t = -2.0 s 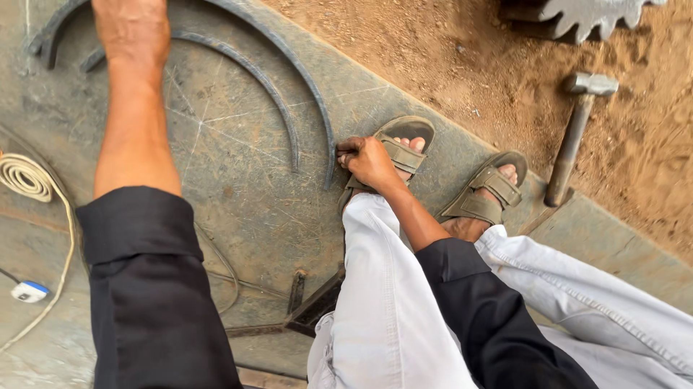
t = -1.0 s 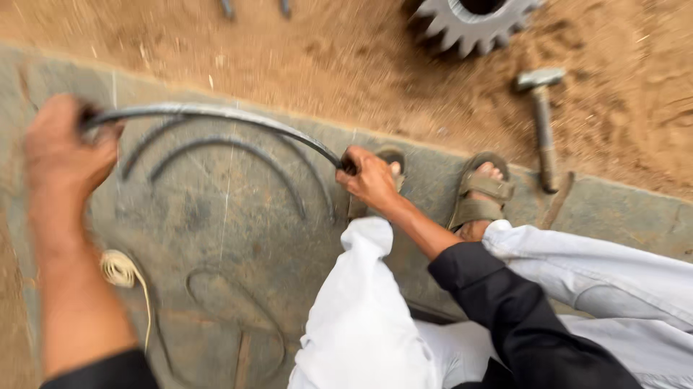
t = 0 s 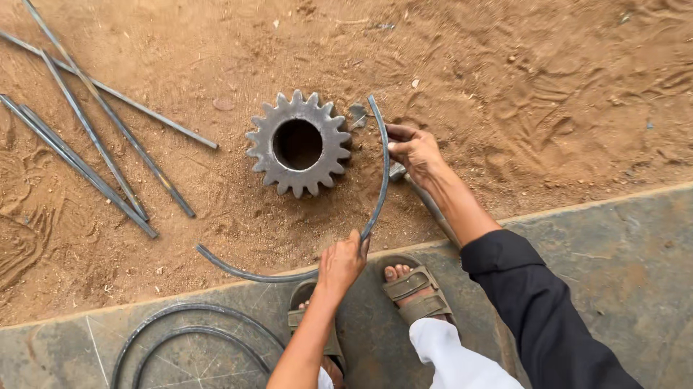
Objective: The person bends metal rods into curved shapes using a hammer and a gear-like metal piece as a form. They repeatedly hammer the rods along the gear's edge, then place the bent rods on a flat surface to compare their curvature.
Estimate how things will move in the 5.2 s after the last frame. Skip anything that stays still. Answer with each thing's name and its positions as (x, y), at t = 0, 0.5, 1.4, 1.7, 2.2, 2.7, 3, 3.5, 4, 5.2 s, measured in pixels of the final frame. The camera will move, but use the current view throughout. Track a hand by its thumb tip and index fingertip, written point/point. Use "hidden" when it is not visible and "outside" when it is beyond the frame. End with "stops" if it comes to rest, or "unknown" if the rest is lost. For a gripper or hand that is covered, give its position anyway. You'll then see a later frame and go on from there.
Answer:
curved steel rod: (344, 254) (330, 240) (332, 248) (333, 246) (327, 245) (328, 247) (332, 242) (328, 247) (333, 244) (338, 246)
wooden-handled hammer: (427, 201) (427, 201) (427, 201) (427, 196) (637, 187) (432, 164) (459, 162) (545, 144) hidden (409, 183)
left hand: (368, 238)/(355, 243) (348, 224)/(344, 233) (359, 218)/(347, 233) (359, 217)/(350, 233) (353, 217)/(341, 231) (351, 217)/(338, 228) (352, 215)/(342, 229) (351, 225)/(339, 238) (356, 218)/(342, 231) (353, 221)/(342, 230)
right hand: (390, 145)/(385, 128) (360, 139)/(354, 121) (363, 142)/(357, 121) (423, 220)/(445, 193) (637, 163)/(614, 159) (439, 172)/(424, 192) (466, 173)/(444, 192) (552, 164)/(522, 180) (657, 121)/(625, 133) (410, 208)/(415, 214)

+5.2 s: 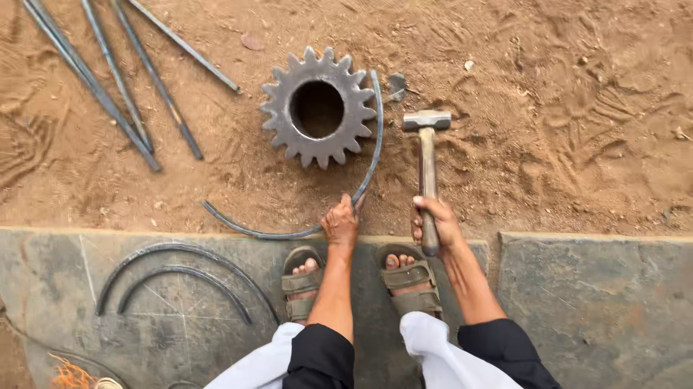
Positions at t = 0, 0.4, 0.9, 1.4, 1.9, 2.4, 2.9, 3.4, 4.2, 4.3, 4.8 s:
curved steel rod: (339, 219) (334, 213) (335, 228) (324, 216) (324, 223) (323, 222) (329, 225) (336, 222) (336, 216) (338, 210) (340, 205)
wooden-handled hammer: (428, 175) (443, 184) (443, 184) (443, 184) (443, 184) (486, 194) (423, 155) (632, 193) (465, 174) (522, 177) (596, 154)
left hand: (360, 198)/(346, 204) (357, 196)/(343, 206) (358, 212)/(346, 221) (347, 203)/(335, 211) (352, 206)/(339, 217) (352, 206)/(338, 218) (355, 205)/(342, 218) (366, 196)/(356, 213) (363, 189)/(348, 206) (366, 184)/(352, 203) (368, 180)/(353, 198)
right hand: (421, 201)/(425, 207) (439, 180)/(450, 178) (391, 144)/(375, 162) (382, 144)/(367, 161) (411, 171)/(430, 164) (473, 205)/(473, 207) (426, 164)/(430, 165) (583, 197)/(596, 186) (445, 200)/(454, 186) (489, 206)/(506, 189) (526, 156)/(536, 154)

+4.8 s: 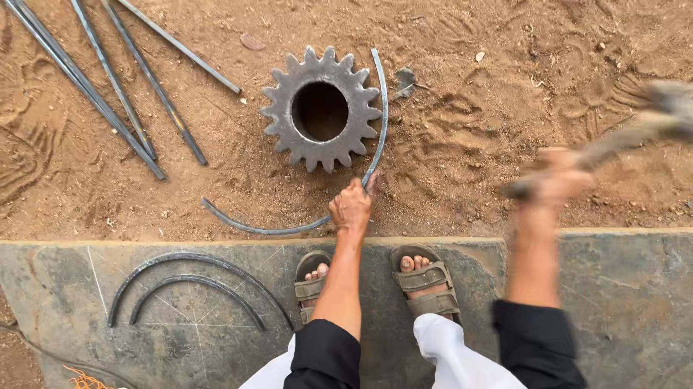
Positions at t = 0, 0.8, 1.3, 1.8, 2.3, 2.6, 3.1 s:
curved steel rod: (346, 203) (331, 213) (338, 222) (342, 215) (241, 240) (152, 214) (181, 242)
wooden-handled hammer: (612, 144) (484, 191) (673, 198) (483, 170) (487, 164) stops
left hand: (374, 177)/(360, 195) (356, 197)/(340, 210) (365, 200)/(349, 212) (364, 198)/(346, 207) (157, 301)/(115, 280) (25, 259)/(13, 249) (172, 253)/(177, 245)
right hand: (538, 147)/(548, 145) (468, 217)/(477, 198) (666, 179)/(680, 174) (460, 194)/(491, 157) (357, 242)/(370, 234) (263, 238)/(263, 247) (294, 283)/(304, 270)

